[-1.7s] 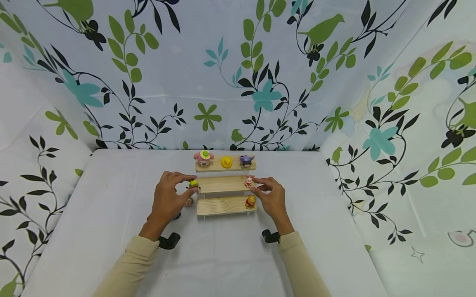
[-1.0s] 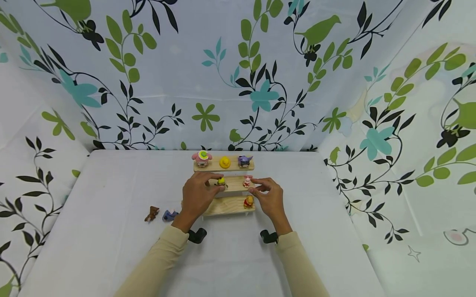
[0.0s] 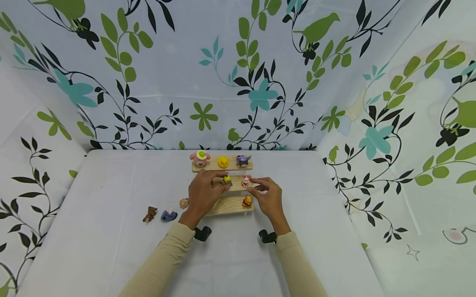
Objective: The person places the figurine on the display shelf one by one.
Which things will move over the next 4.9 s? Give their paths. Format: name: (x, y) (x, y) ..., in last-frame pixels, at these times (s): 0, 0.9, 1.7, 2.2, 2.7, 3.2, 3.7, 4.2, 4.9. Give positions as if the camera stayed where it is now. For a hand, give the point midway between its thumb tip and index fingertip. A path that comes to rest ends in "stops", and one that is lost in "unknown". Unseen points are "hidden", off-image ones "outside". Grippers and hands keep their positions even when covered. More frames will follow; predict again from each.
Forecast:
small beige figurine: (184, 203) (184, 203) (184, 203) (184, 203) (184, 203) (183, 200) (182, 190) (193, 186) (201, 183)
left hand: (225, 179) (220, 179) (185, 186) (181, 195) (184, 201) (183, 199) (183, 189) (192, 183) (200, 181)

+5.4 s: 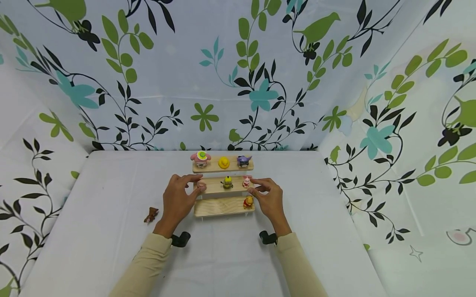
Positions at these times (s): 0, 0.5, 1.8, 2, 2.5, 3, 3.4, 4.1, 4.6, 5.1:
brown animal figurine: (152, 214) (152, 214) (152, 214) (152, 214) (152, 214) (153, 212) (152, 210) (151, 209) (157, 199) (177, 196)
left hand: (200, 181) (200, 183) (149, 197) (146, 204) (148, 216) (148, 213) (150, 207) (150, 209) (157, 199) (177, 195)

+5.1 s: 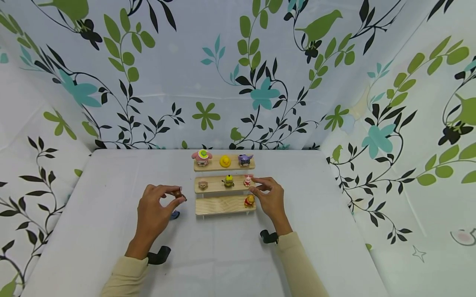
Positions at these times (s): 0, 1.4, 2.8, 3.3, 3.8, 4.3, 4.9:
brown animal figurine: (178, 194) (226, 199) (227, 203) stops
left hand: (178, 193) (226, 200) (218, 201) (199, 201) (173, 203) (171, 209) (170, 219)

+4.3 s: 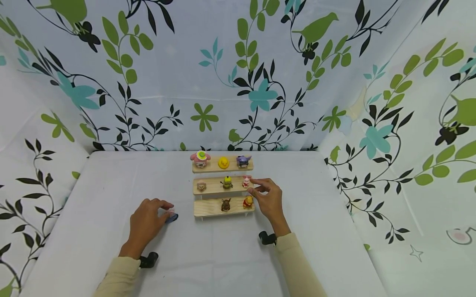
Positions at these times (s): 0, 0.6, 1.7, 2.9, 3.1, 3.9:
blue donkey figurine: (172, 216) (167, 221) (192, 206) (202, 207) stops
left hand: (170, 210) (169, 221) (189, 206) (200, 210) stops

